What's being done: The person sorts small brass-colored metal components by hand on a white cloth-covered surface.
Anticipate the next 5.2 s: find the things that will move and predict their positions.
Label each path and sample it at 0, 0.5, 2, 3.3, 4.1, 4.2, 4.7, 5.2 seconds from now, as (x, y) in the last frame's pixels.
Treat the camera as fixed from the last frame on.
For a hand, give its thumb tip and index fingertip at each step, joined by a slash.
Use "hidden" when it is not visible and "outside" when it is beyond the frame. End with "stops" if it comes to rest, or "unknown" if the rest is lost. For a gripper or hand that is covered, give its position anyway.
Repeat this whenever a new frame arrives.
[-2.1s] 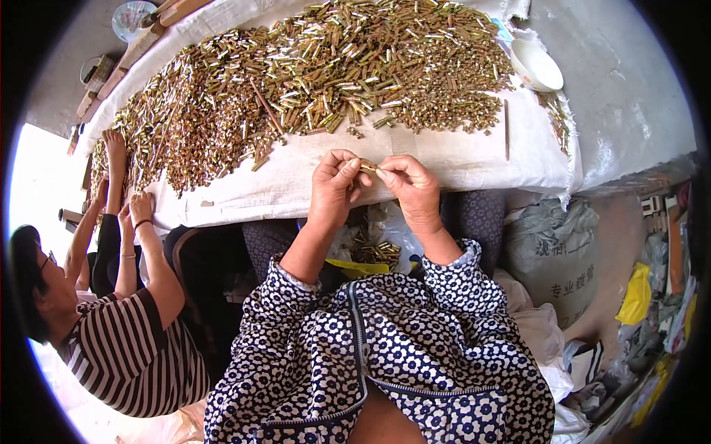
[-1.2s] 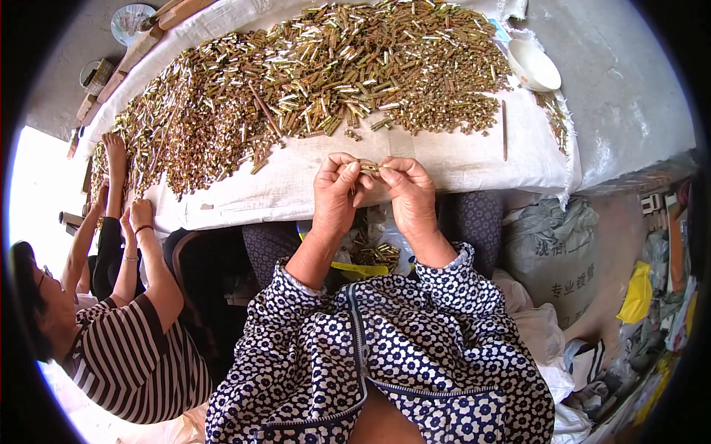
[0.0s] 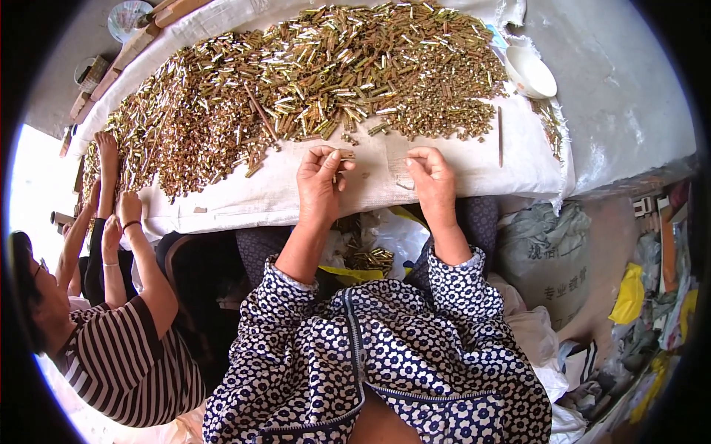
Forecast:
brass tube: (345, 154) (341, 157) (363, 168) hidden hidden hidden hidden hidden
left hand: (335, 152)/(333, 152) (332, 155)/(330, 148) (355, 163)/(354, 160) (320, 129)/(320, 127) (342, 167)/(344, 164) (344, 167)/(346, 166) (342, 167)/(345, 168) (365, 184)/(367, 177)
right hand: (409, 162)/(408, 155) (365, 181)/(359, 175) (375, 177)/(375, 173) (412, 146)/(413, 142) (370, 178)/(370, 169) (370, 179)/(369, 169) (368, 179)/(367, 172) (384, 179)/(380, 173)

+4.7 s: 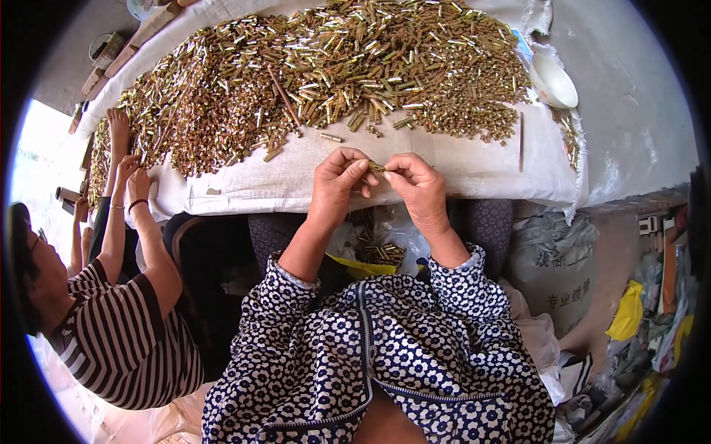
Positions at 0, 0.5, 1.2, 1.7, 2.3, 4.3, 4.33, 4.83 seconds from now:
brass tube: (331, 138) (331, 138) (350, 151) (365, 162) (371, 167) hidden hidden hidden
brass tube: hidden hidden hidden hidden hidden (362, 150) (362, 151) (376, 166)
left hand: (364, 160)/(366, 161) (385, 178)/(387, 171) (328, 138)/(332, 132) (356, 154)/(359, 151) (359, 160)/(362, 157) (357, 155)/(356, 148) (358, 158)/(357, 151) (368, 171)/(366, 168)
right hand: (388, 174)/(388, 167) (403, 175)/(400, 169) (412, 134)/(409, 130) (384, 170)/(383, 162) (385, 172)/(384, 166) (402, 154)/(403, 151) (400, 156)/(401, 153) (389, 166)/(386, 158)

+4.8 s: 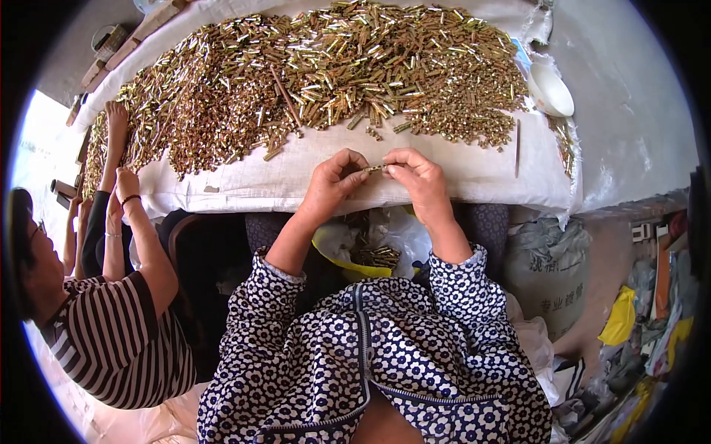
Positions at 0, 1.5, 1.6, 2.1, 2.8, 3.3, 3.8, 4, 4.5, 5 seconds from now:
brass tube: hidden hidden hidden (361, 148) (370, 168) (378, 172) (383, 174) hidden hidden hidden
left hand: (367, 174)/(364, 170) (345, 124)/(348, 119) (345, 124)/(347, 119) (355, 156)/(354, 147) (364, 171)/(363, 167) (373, 169)/(371, 166) (378, 171)/(380, 168) (336, 121)/(343, 118) (332, 107)/(348, 89) (336, 125)/(343, 114)
right hand: (388, 169)/(385, 161) (443, 148)/(444, 142) (442, 148)/(443, 143) (422, 156)/(418, 150) (389, 172)/(388, 164) (391, 176)/(390, 170) (433, 152)/(435, 142) (433, 152)/(435, 143) (430, 157)/(431, 149) (429, 156)/(429, 150)

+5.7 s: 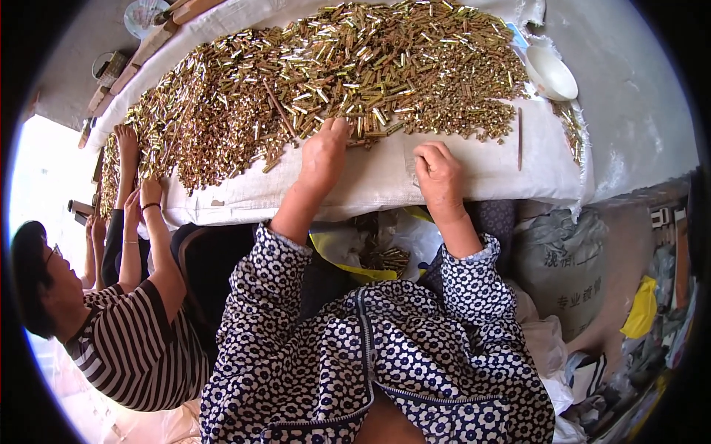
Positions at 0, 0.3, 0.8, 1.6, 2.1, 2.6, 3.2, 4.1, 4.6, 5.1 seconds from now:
brass tube: hidden (358, 162) (378, 174) hidden hidden hidden hidden hidden hidden hidden
brass tube: hidden hidden hidden hidden hidden hidden (362, 158) (374, 174) hidden hidden
left hand: (339, 138)/(342, 133) (351, 165)/(352, 158) (371, 180)/(372, 174) (389, 180)/(389, 174) (392, 200)/(395, 189) (378, 136)/(376, 134) (362, 158)/(364, 148) (361, 164)/(365, 163) (377, 176)/(376, 172) (366, 163)/(369, 154)
right hand: (423, 155)/(420, 152) (406, 165)/(402, 160) (393, 175)/(391, 169) (401, 182)/(398, 176) (460, 143)/(462, 131) (458, 145)/(459, 139) (446, 151)/(444, 148) (386, 180)/(385, 170) (393, 184)/(390, 179) (442, 148)/(442, 139)

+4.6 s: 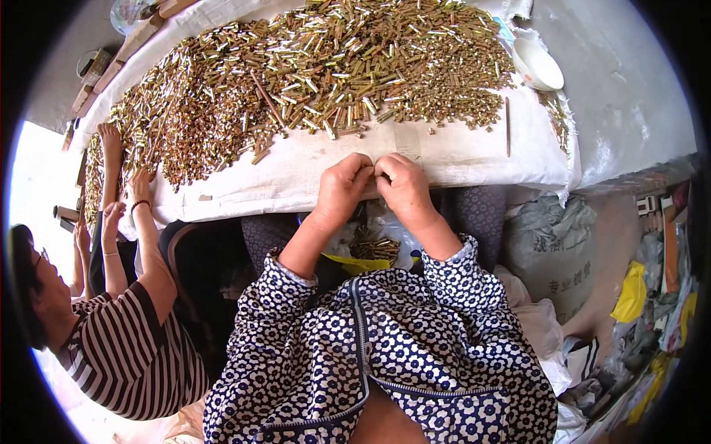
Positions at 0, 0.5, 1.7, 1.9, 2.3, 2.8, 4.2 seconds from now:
left hand: (366, 166)/(365, 162) (355, 154)/(358, 145) (358, 173)/(355, 169) (356, 172)/(354, 169) (370, 177)/(371, 170) (330, 141)/(330, 139) (342, 155)/(345, 156)
right hand: (382, 174)/(379, 169) (430, 139)/(431, 129) (376, 169)/(376, 163) (374, 170)/(374, 162) (388, 173)/(385, 169) (373, 147)/(369, 134) (368, 166)/(365, 161)

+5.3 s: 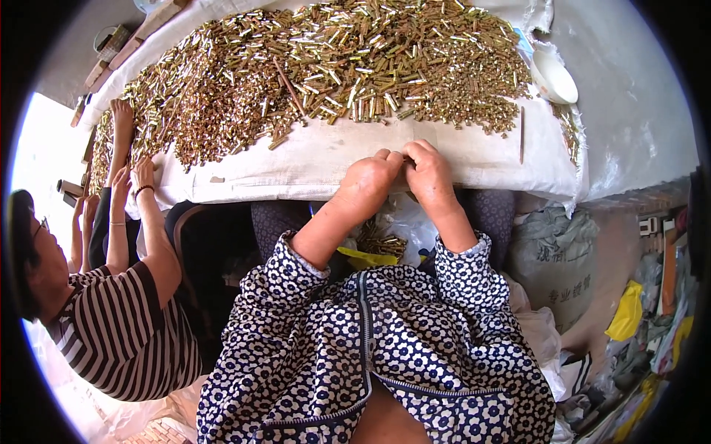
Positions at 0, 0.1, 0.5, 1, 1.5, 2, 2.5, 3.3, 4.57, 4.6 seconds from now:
brass tube: hidden hidden hidden (352, 144) (365, 158) (374, 163) hidden hidden hidden hidden
left hand: (386, 172)/(392, 164) (384, 174)/(388, 166) (339, 130)/(339, 125) (345, 143)/(347, 134) (363, 162)/(363, 156) (372, 164)/(370, 159) (376, 178)/(385, 166) (356, 101)/(356, 101) (355, 143)/(356, 144) (355, 143)/(355, 145)
right hand: (407, 161)/(405, 156) (405, 155)/(403, 149) (391, 134)/(390, 125) (389, 145)/(385, 140) (382, 161)/(380, 154) (387, 169)/(384, 164) (448, 144)/(452, 133) (435, 140)/(437, 136) (402, 154)/(401, 151) (402, 153)/(401, 150)

